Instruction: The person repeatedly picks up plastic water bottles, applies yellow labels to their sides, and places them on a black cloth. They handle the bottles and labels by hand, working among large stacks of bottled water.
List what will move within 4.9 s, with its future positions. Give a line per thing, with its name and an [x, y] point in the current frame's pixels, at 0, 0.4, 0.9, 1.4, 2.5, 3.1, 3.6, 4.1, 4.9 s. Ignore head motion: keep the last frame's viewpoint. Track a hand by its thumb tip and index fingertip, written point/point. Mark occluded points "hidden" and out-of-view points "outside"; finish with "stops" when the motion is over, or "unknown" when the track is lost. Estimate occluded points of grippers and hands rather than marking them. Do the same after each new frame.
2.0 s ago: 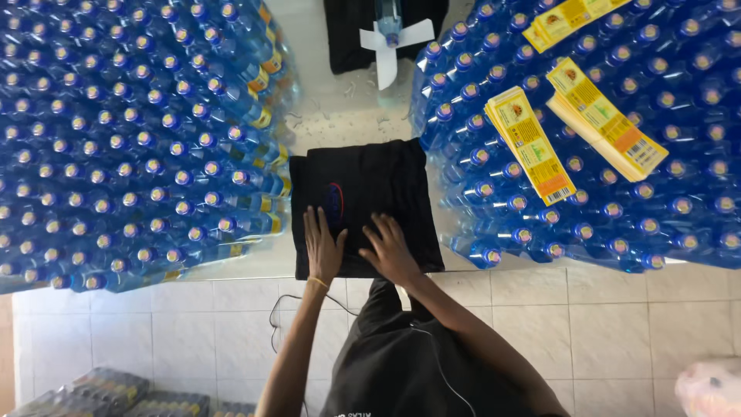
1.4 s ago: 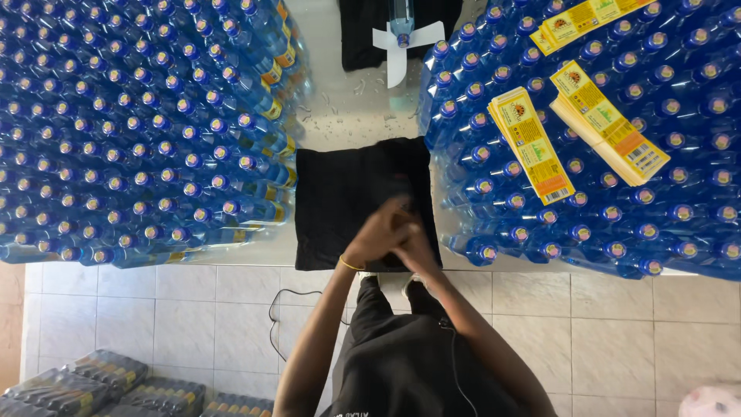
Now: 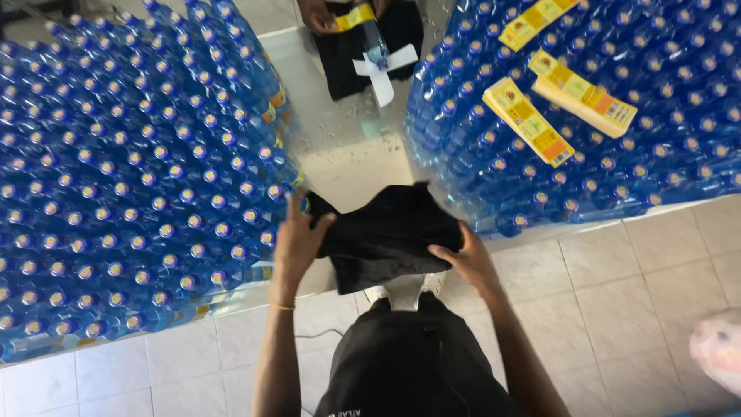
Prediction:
black folded cloth: [384, 236] [400, 285] [387, 222] [393, 213] stops
blue plastic water bottle: hidden hidden hidden hidden [467, 233] [411, 197] [415, 209] stops
left hand: [336, 225]/[306, 199] [310, 295]/[299, 277] [361, 214]/[349, 191] [387, 190]/[367, 166] [492, 244]/[476, 211] [449, 189]/[439, 155] [514, 177]/[455, 125] [542, 217]/[548, 181] [472, 197]/[472, 186]
right hand: [430, 254]/[441, 228] [499, 281]/[500, 251] [409, 190]/[415, 176] [396, 196]/[406, 172] [489, 218]/[494, 198] [427, 213]/[432, 182] [507, 203]/[542, 210] [508, 147]/[511, 120] [553, 136]/[553, 135]

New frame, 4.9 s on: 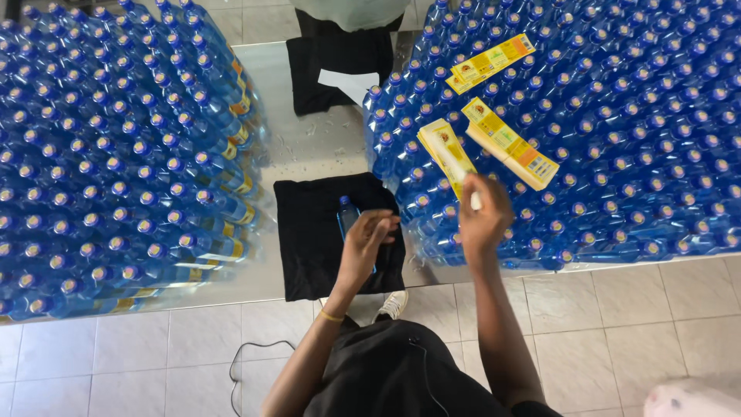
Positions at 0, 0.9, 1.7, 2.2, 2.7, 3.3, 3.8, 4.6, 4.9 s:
yellow bottle label: [456, 169] [333, 246] [373, 260] [382, 249] [360, 243] [354, 252] [363, 268] [447, 280] [359, 243]
white backing paper strip: hidden hidden hidden hidden hidden hidden hidden [388, 238] [348, 227]
left hand: [389, 232]/[393, 222] [309, 225]/[318, 225] [355, 245]/[359, 238] [373, 249]/[375, 243] [332, 239]/[335, 231] [326, 255]/[323, 242] [361, 266]/[361, 253] [384, 214]/[377, 203] [358, 284]/[355, 259]
right hand: [469, 186]/[466, 185] [346, 256]/[355, 240] [354, 259]/[363, 235] [384, 245]/[379, 239] [397, 258]/[393, 251] [378, 249]/[376, 248] [365, 264]/[361, 260] [459, 293]/[460, 285] [347, 258]/[347, 251]

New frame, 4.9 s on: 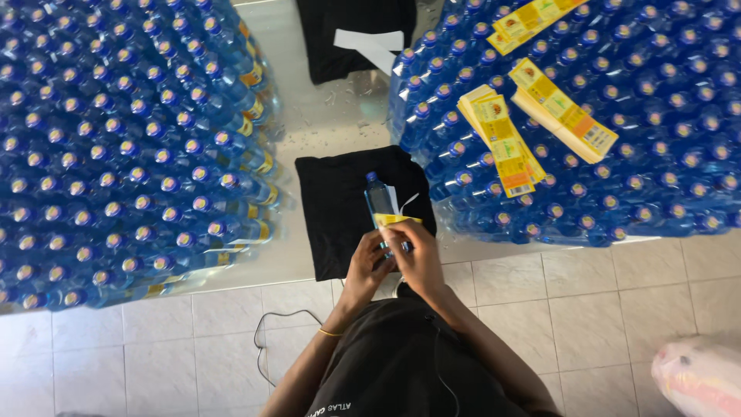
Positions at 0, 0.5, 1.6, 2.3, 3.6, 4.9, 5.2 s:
blue plastic water bottle: [381, 208] [381, 208] [381, 208] [381, 208] [329, 227] [340, 218] [292, 150]
yellow bottle label: [396, 221] [365, 225] [388, 239] [390, 237] [355, 250] [330, 249] [284, 166]
left hand: [394, 263]/[389, 237] [355, 243]/[357, 241] [379, 247]/[379, 252] [385, 241]/[383, 249] [320, 206]/[310, 199] [347, 282]/[317, 235] [300, 297]/[287, 272]
right hand: [386, 240]/[386, 232] [403, 245]/[395, 248] [404, 238]/[409, 235] [390, 250]/[409, 231] [355, 279]/[364, 233] [337, 246]/[350, 221] [273, 170]/[288, 143]

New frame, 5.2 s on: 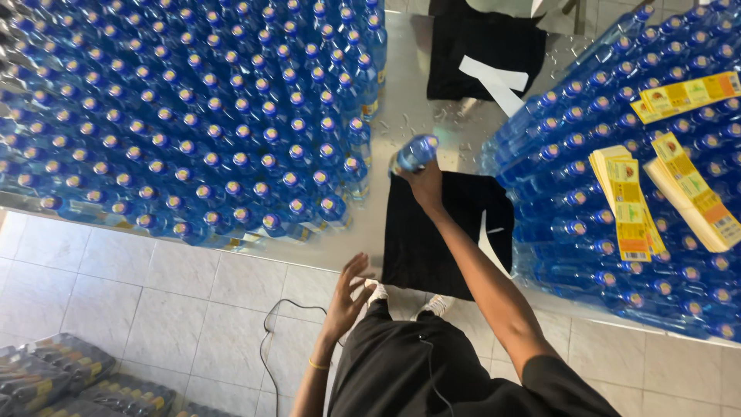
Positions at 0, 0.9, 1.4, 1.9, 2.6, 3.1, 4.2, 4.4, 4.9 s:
blue plastic water bottle: hidden hidden [547, 249] [444, 241] [461, 248] stops
yellow bottle label: [629, 210] [629, 210] [625, 200] [607, 217] [477, 248] [498, 248] [485, 245] [481, 269] [504, 254]
left hand: [378, 294]/[370, 266] [500, 269]/[506, 249] [557, 258]/[561, 228] [460, 221]/[442, 206] [459, 221]/[453, 210] [493, 247]/[491, 243] [469, 233]/[467, 220] [486, 249]/[480, 224] [469, 258]/[476, 265]
right hand: [390, 169]/[411, 148] [599, 235]/[623, 229] [644, 244]/[646, 240] [604, 257]/[614, 255] [491, 275]/[495, 258] [485, 259]/[503, 240] [526, 288]/[524, 280] [533, 270]/[530, 259] [529, 263]/[521, 261]

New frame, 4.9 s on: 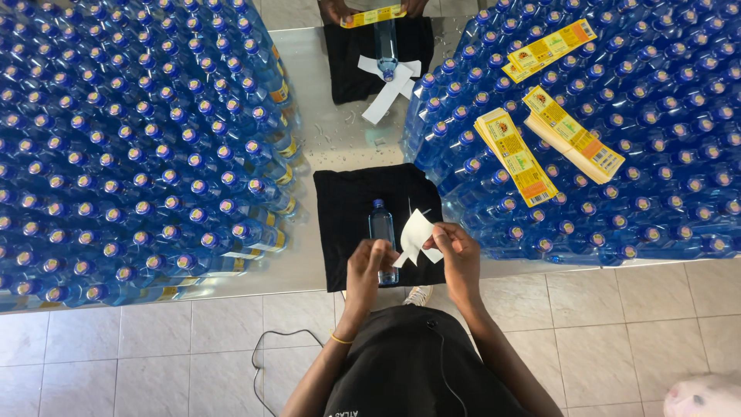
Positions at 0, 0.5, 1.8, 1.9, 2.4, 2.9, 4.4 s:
blue plastic water bottle: [383, 239] [383, 239] [383, 239] [383, 239] [383, 239] [383, 239] [374, 259]
yellow bottle label: [415, 235] [426, 242] [420, 228] [399, 231] [375, 251] [382, 267] [382, 296]
left hand: [381, 248]/[393, 252] [414, 250]/[417, 241] [427, 270]/[419, 243] [406, 257]/[400, 244] [367, 258]/[366, 257] [378, 274]/[374, 284] [329, 270]/[350, 227]
right hand: [437, 238]/[431, 237] [424, 248]/[416, 242] [425, 242]/[423, 234] [392, 247]/[391, 234] [400, 269]/[400, 269] [402, 274]/[406, 273] [411, 301]/[406, 277]

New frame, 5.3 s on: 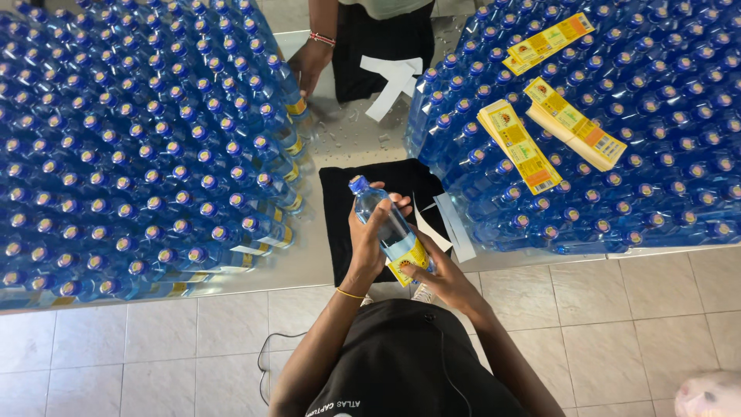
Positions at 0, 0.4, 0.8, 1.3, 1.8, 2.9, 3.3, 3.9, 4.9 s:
blue plastic water bottle: [388, 229] [387, 233] [386, 228] [423, 226] [404, 216] [302, 187] hidden hidden hidden
blue plastic water bottle: hidden hidden hidden hidden hidden hidden hidden [471, 179] [391, 235]
yellow bottle label: [408, 262] [406, 265] [403, 258] [430, 269] [406, 261] hidden hidden hidden hidden
yellow bottle label: [521, 147] [521, 147] [521, 147] [521, 147] [521, 147] [521, 147] [521, 147] [515, 136] [419, 225]
left hand: [387, 209]/[383, 190] [387, 210]/[378, 194] [389, 206]/[370, 196] [387, 244]/[392, 196] [411, 260]/[399, 220] [305, 288]/[306, 278] [367, 243]/[378, 237] [480, 182]/[473, 150] [386, 208]/[373, 199]
right hand: [404, 275]/[406, 231] [402, 273]/[398, 239] [394, 278]/[395, 237] [449, 238]/[406, 252] [419, 240]/[398, 228] [297, 190]/[291, 164] [482, 177]/[487, 167] [520, 170]/[524, 171] [434, 242]/[434, 232]

